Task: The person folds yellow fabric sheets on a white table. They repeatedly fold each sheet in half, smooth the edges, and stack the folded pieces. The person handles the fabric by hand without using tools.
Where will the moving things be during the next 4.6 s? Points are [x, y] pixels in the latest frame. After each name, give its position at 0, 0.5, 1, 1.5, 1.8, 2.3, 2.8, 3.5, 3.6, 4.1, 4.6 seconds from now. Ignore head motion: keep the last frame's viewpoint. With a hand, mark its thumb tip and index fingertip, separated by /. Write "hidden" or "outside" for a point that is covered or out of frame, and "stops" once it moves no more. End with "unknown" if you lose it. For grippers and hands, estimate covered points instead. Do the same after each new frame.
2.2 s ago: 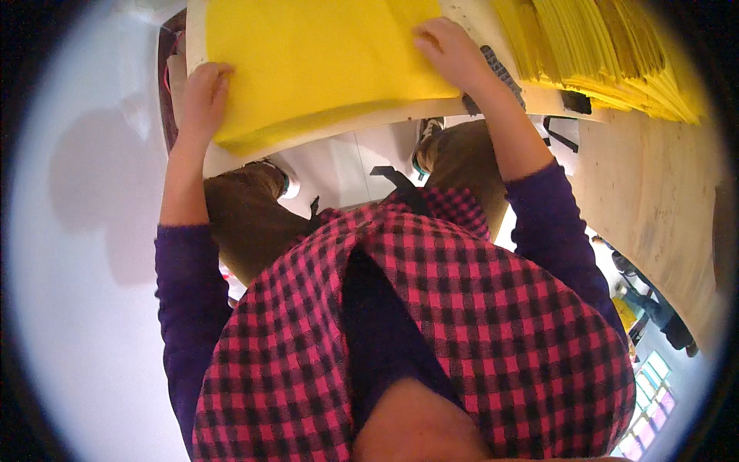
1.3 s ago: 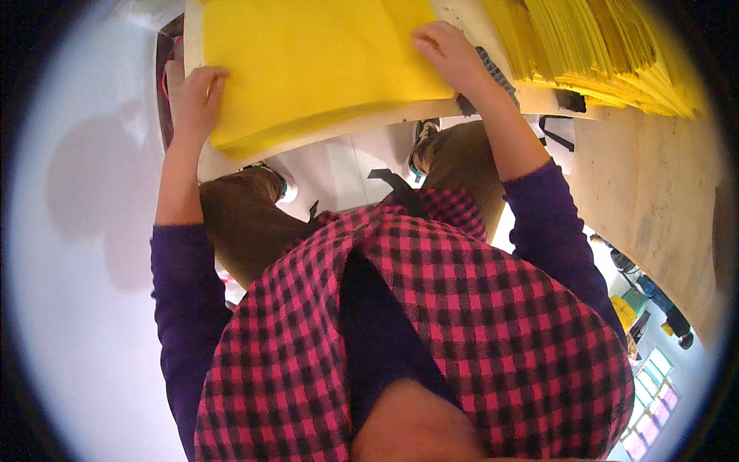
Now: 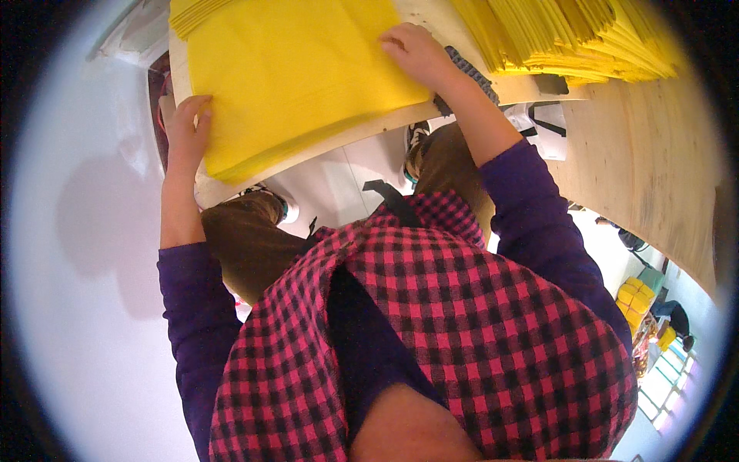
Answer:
left hand: [204, 107]/[208, 98] [209, 102]/[214, 88] [344, 80]/[345, 53] [346, 87]/[343, 54] stops
right hand: [384, 44]/[384, 39] [406, 34]/[404, 25] [420, 56]/[422, 48] [398, 81]/[404, 55] [400, 85]/[402, 52] [404, 84]/[399, 53] stops

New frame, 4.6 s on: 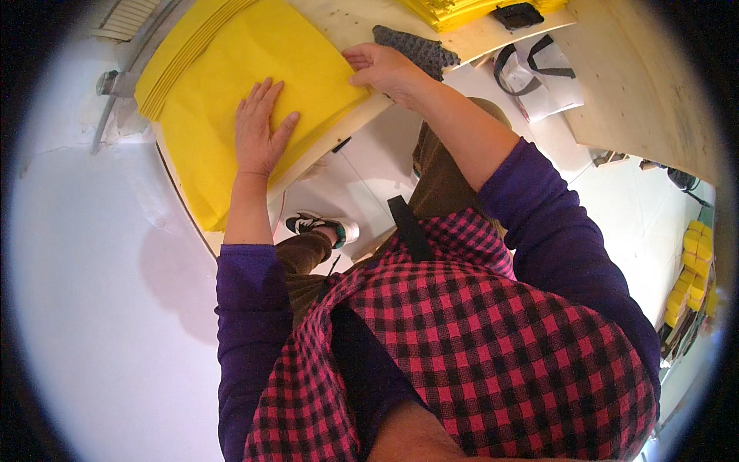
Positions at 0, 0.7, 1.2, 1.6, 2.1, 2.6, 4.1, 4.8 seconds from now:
dark gray textured cloth: [420, 50] [420, 50] [420, 50] [420, 50] [399, 60] [405, 72] stops
left hand: [298, 113]/[280, 84] [297, 114]/[279, 83] [296, 114]/[284, 82] [282, 105]/[274, 86] [277, 104]/[271, 84] [276, 104]/[271, 85] [286, 111]/[278, 86] [274, 107]/[268, 84]
right hand: [349, 82]/[342, 57] [345, 75]/[344, 56] [329, 60]/[326, 47] [317, 40]/[321, 29] [393, 60]/[397, 49] [376, 49]/[374, 40] [318, 55]/[317, 48] [343, 71]/[338, 62]

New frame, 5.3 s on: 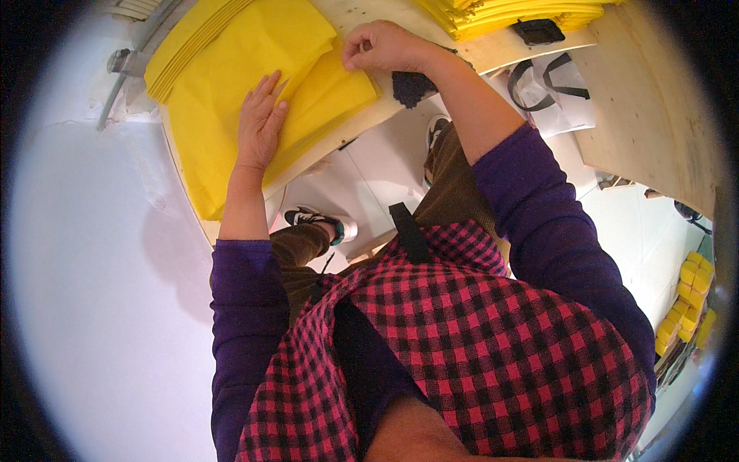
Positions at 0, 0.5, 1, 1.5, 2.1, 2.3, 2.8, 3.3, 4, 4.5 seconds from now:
left hand: [285, 102]/[285, 78] [292, 106]/[289, 80] [283, 101]/[278, 78] [289, 104]/[284, 78] [286, 104]/[281, 79] [284, 103]/[280, 78] [291, 106]/[290, 79] [301, 114]/[289, 80] [284, 105]/[280, 79] [285, 106]/[280, 79]
right hand: [347, 68]/[350, 61] [331, 49]/[333, 40] [353, 77]/[351, 68] [344, 65]/[344, 57] [346, 59]/[346, 50] [355, 79]/[353, 70] [343, 66]/[343, 59] [318, 56]/[320, 48] [355, 79]/[353, 71] [358, 85]/[356, 75]

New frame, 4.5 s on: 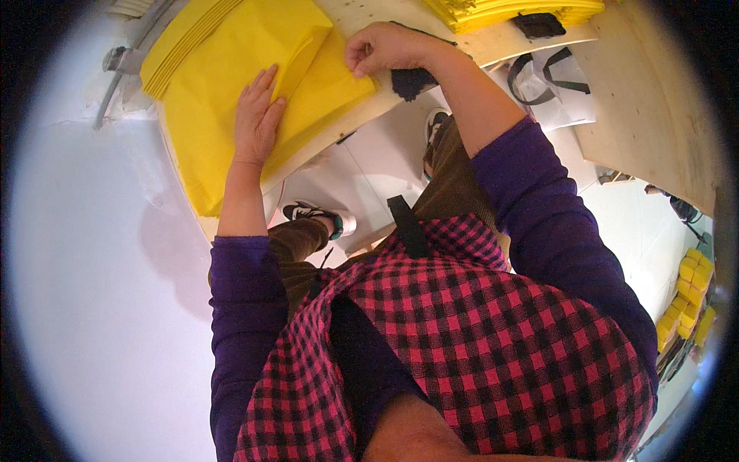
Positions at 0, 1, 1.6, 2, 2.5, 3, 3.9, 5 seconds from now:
left hand: [282, 100]/[277, 73] [283, 99]/[279, 72] [282, 98]/[279, 73] [281, 99]/[279, 72] [282, 99]/[277, 73] [284, 98]/[280, 74] [300, 110]/[283, 73] [292, 105]/[288, 72]
right hand: [356, 78]/[354, 69] [348, 59]/[344, 50] [366, 58]/[370, 49] [404, 56]/[411, 44] [385, 53]/[385, 46] [354, 68]/[354, 60] [318, 46]/[319, 37] [342, 65]/[343, 54]

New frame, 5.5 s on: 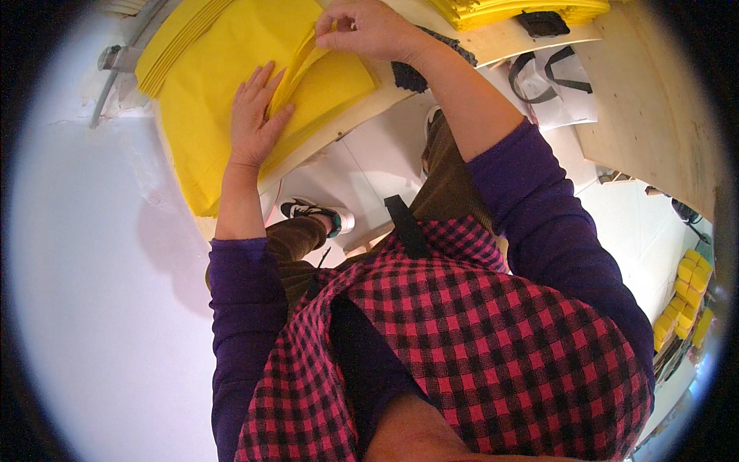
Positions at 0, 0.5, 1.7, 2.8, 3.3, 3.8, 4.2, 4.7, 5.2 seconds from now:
right hand: [324, 42]/[327, 28] [356, 76]/[354, 66] [335, 35]/[338, 30] [344, 62]/[344, 54] [335, 59]/[336, 55] [334, 63]/[331, 54] [334, 61]/[328, 55] [332, 56]/[319, 48] [336, 63]/[322, 53]

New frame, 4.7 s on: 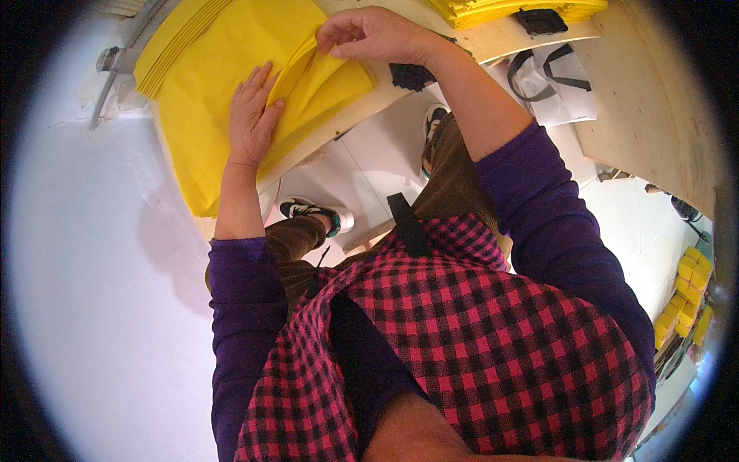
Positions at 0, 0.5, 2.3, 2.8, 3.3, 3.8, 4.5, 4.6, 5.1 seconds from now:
right hand: [329, 55]/[316, 47] [333, 63]/[320, 53] [320, 55]/[313, 48] [320, 52]/[315, 47] [316, 39]/[314, 43] [311, 32]/[305, 38] [325, 36]/[319, 30] [355, 62]/[344, 48] [354, 76]/[349, 66]

